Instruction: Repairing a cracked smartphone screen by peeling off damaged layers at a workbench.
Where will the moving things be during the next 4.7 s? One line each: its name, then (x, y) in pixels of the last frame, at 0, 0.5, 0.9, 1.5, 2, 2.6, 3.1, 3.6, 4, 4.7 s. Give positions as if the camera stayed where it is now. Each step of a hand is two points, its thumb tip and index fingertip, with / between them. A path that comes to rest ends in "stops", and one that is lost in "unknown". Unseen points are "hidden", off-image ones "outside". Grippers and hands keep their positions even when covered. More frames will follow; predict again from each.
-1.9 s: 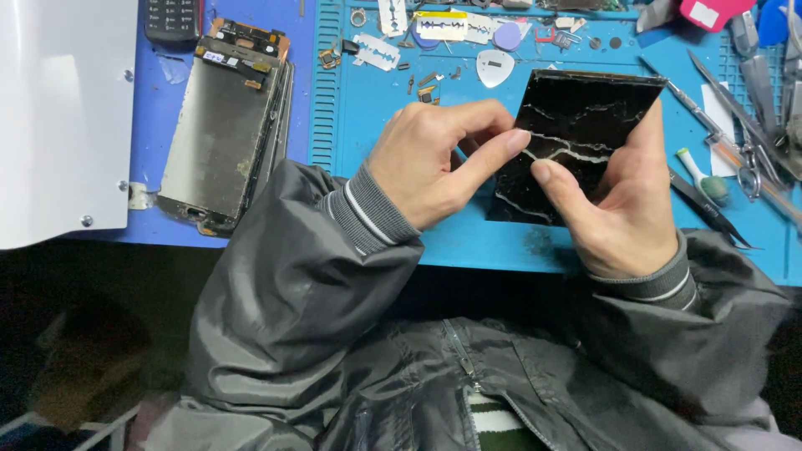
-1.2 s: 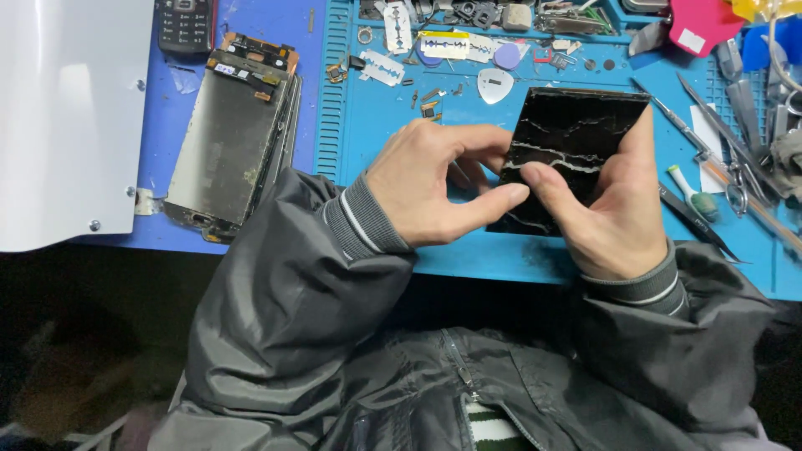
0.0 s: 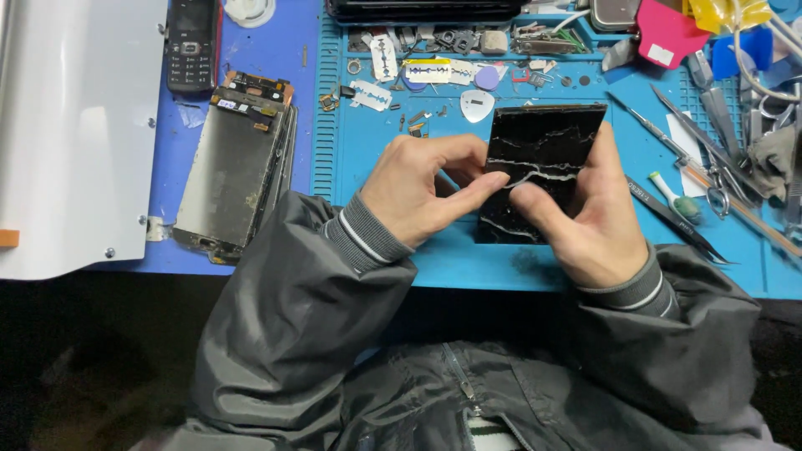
right hand: (520, 196)/(544, 117) (539, 185)/(553, 110) (530, 180)/(539, 119) (532, 180)/(541, 119) (537, 193)/(544, 119) (549, 200)/(554, 116) (550, 199)/(540, 137) (553, 192)/(536, 152) (571, 197)/(557, 164) (581, 186)/(569, 195)

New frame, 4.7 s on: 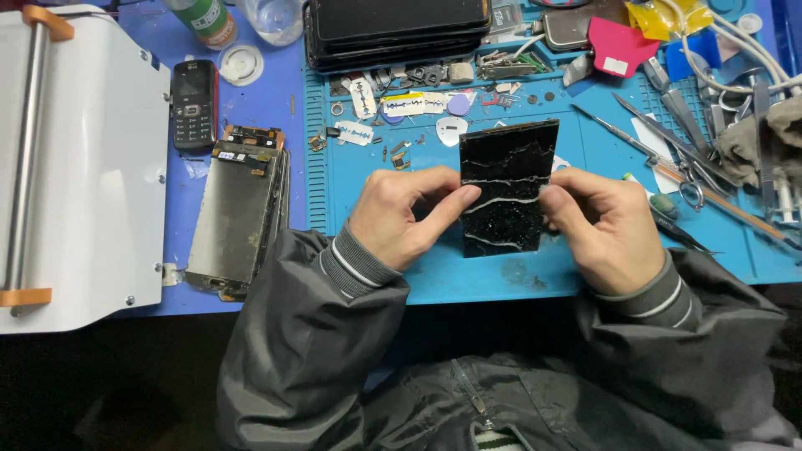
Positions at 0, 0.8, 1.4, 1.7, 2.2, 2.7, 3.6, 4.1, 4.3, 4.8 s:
thin whitish adhesive strip: (505, 199) (501, 199) (504, 201) (495, 207) (485, 203) (479, 205) (504, 216) (559, 214) (563, 206) (580, 179)
left hand: (470, 193)/(457, 203) (466, 196)/(457, 204) (470, 199)/(458, 198) (471, 202)/(454, 201) (466, 195)/(456, 201) (464, 194)/(452, 203) (454, 188)/(457, 190) (459, 185)/(453, 192) (461, 184)/(457, 188) (467, 188)/(462, 188)
right hand: (545, 194)/(536, 203) (539, 199)/(539, 197) (543, 211)/(541, 218) (488, 234)/(489, 231) (428, 316)/(436, 307) (492, 208)/(500, 200) (533, 229)/(530, 214) (537, 234)/(576, 236) (547, 221)/(578, 211) (584, 186)/(580, 171)

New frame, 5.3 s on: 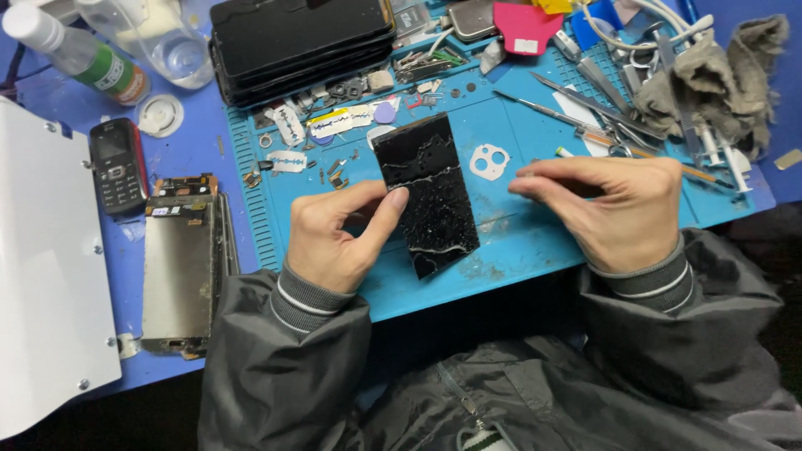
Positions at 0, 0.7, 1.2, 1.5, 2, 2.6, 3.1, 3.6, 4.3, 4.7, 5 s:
black phone screen panel: (430, 195) (411, 172) (418, 179) (422, 184) (429, 193) (460, 212) (424, 173) (418, 187) stops
left hand: (398, 198)/(394, 199) (376, 174)/(366, 186) unknown
right hand: (524, 181)/(529, 164) outside unknown

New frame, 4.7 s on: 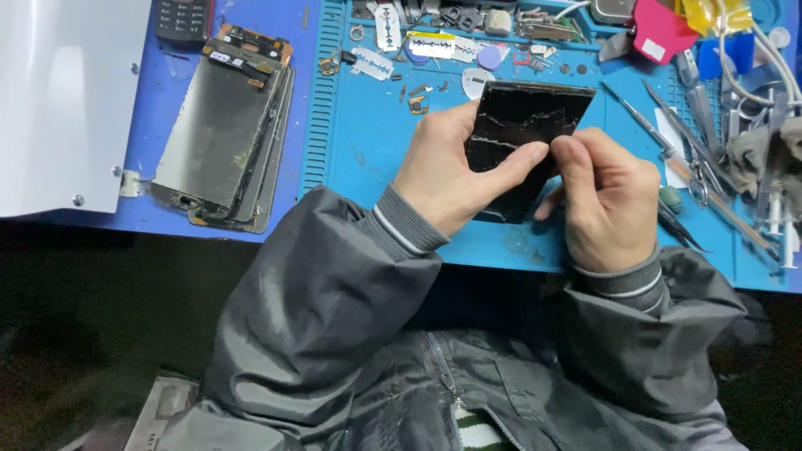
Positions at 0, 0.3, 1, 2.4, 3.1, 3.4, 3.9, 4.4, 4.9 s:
black phone screen panel: (524, 148) (521, 146) (525, 164) (530, 147) stops
left hand: (531, 154)/(528, 133) (530, 143)/(527, 120) (535, 153)/(535, 106) (526, 141)/(504, 82) (526, 142)/(506, 90) (526, 144)/(507, 94) stops
right hand: (561, 146)/(551, 162) (551, 160)/(541, 146) (561, 164)/(532, 159) (553, 167)/(545, 147) (559, 152)/(547, 161) (556, 164)/(541, 161) (558, 157)/(549, 161) (567, 156)/(550, 164) (550, 174)/(545, 155)

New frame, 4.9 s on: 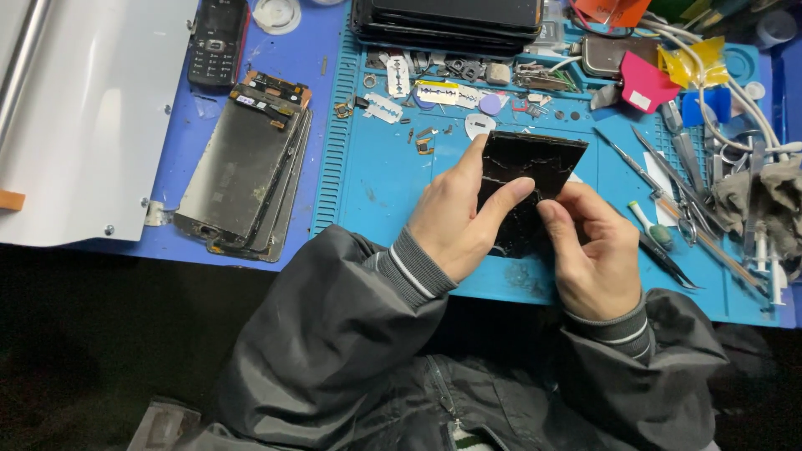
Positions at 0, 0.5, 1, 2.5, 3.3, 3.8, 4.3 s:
left hand: (520, 187)/(506, 141) (520, 186)/(507, 141) (520, 185)/(493, 130) (510, 180)/(492, 130) (512, 180)/(499, 135) (512, 183)/(497, 133) (510, 181)/(491, 132)
right hand: (544, 211)/(538, 193) (541, 206)/(539, 192) (536, 197)/(536, 195) (534, 207)/(531, 178) (532, 189)/(526, 177) (529, 211)/(527, 178) (525, 210)/(525, 182)

